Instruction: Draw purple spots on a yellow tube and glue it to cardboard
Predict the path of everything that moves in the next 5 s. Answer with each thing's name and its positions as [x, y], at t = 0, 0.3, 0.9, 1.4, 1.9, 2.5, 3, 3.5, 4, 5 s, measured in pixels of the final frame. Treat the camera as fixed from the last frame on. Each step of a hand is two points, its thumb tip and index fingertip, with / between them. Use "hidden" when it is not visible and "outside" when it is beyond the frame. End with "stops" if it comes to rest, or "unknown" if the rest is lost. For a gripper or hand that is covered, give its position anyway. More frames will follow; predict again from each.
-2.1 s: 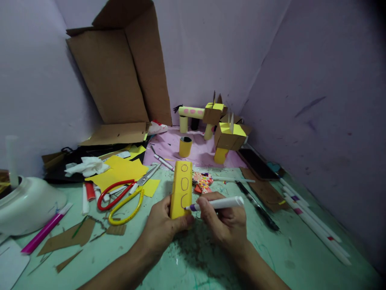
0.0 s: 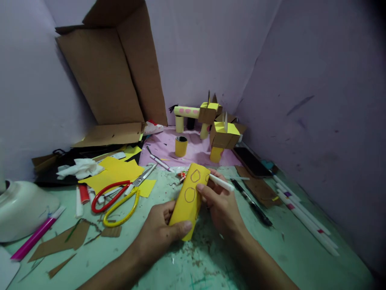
yellow paper tube with drawn spots: [189, 201] [178, 192] [175, 190] [176, 190] [175, 189] [176, 189] [177, 190] [177, 189] [186, 204] [179, 226]
white marker with purple tip: [220, 182] [244, 183] [206, 200] [205, 199] [201, 201] [207, 195] [209, 195] [214, 195] [218, 177] [199, 184]
left hand: [197, 224]/[196, 205] [187, 211]/[182, 199] [186, 208]/[184, 204] [186, 210]/[184, 203] [185, 210]/[184, 202] [186, 212]/[182, 202] [187, 212]/[183, 201] [187, 208]/[183, 198] [192, 227]/[191, 206] [177, 205]/[189, 207]
right hand: [199, 184]/[208, 172] [225, 176]/[223, 170] [193, 197]/[187, 197] [192, 197]/[186, 196] [187, 200]/[181, 197] [195, 192]/[191, 198] [196, 191]/[192, 193] [203, 189]/[198, 190] [207, 179]/[211, 167] [190, 202]/[189, 180]

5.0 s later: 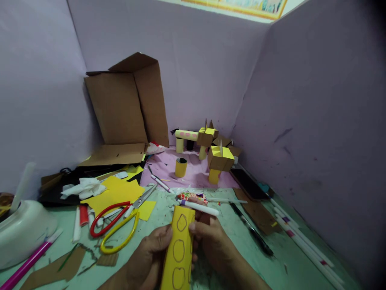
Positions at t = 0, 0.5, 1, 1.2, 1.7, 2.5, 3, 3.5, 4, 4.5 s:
yellow paper tube with drawn spots: [179, 251] [180, 249] [174, 245] [176, 245] [179, 248] [180, 249] [180, 248] stops
white marker with purple tip: [198, 207] [202, 209] [239, 195] [231, 208] [222, 217] [219, 219] [218, 220] [216, 221] [216, 223] [219, 218]
left hand: [178, 229]/[189, 232] [181, 230]/[190, 232] [176, 219]/[181, 220] [180, 219]/[183, 219] [184, 224]/[187, 219] [185, 225]/[188, 216] [187, 227]/[189, 215] [187, 227]/[190, 213] [186, 227]/[189, 214] [184, 221]/[185, 220]
right hand: [190, 226]/[189, 203] [189, 224]/[194, 201] [229, 192]/[219, 188] [225, 202]/[218, 198] [213, 210]/[208, 212] [209, 215]/[204, 212] [207, 216]/[203, 212] [205, 218]/[200, 214] [206, 218]/[200, 218] [210, 212]/[205, 213]

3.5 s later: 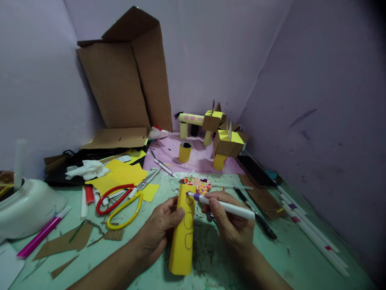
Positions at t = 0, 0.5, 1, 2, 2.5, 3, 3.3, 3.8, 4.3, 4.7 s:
right hand: [210, 202]/[205, 198] [211, 202]/[205, 202] [216, 196]/[210, 197] [209, 200]/[204, 199] [209, 200]/[204, 197] [209, 199]/[204, 197] [211, 199]/[205, 197] [212, 197]/[208, 196] [210, 200]/[204, 199] [210, 201]/[203, 201]

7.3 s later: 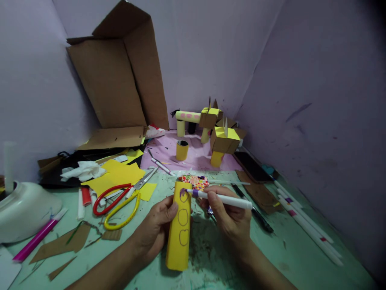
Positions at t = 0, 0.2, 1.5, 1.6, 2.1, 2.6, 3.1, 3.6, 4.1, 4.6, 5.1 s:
right hand: [208, 194]/[203, 194] [209, 193]/[204, 195] [209, 194]/[204, 197] [209, 193]/[204, 197] [208, 196]/[203, 197] [206, 197]/[201, 199] [206, 198]/[201, 197] [207, 198]/[201, 197] [210, 194]/[205, 197] [211, 193]/[205, 196] [205, 199]/[199, 201]

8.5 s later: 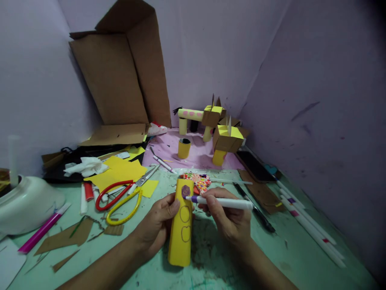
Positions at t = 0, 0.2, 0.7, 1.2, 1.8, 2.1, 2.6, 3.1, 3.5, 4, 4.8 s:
yellow paper tube with drawn spots: [182, 222] [182, 222] [181, 222] [181, 223] [182, 223] [182, 222] [182, 223] [181, 223] [178, 219] [176, 214] [178, 225]
white marker with purple tip: [220, 201] [221, 201] [224, 199] [220, 201] [221, 199] [223, 197] [222, 198] [223, 197] [224, 197] [224, 200] [227, 197]
left hand: [185, 201]/[190, 195] [186, 201]/[190, 196] [185, 201]/[190, 196] [186, 201]/[191, 195] [186, 201]/[191, 195] [186, 202]/[191, 195] [186, 202]/[191, 196] [185, 201]/[190, 196] [178, 193]/[186, 196] [173, 191]/[182, 193] [190, 211]/[187, 200]
right hand: [206, 197]/[201, 200] [208, 196]/[203, 200] [212, 193]/[207, 197] [208, 196]/[203, 200] [208, 195]/[203, 195] [210, 193]/[206, 192] [211, 193]/[206, 194] [212, 192]/[207, 191] [214, 192]/[208, 190] [218, 193]/[209, 193] [220, 192]/[212, 191]

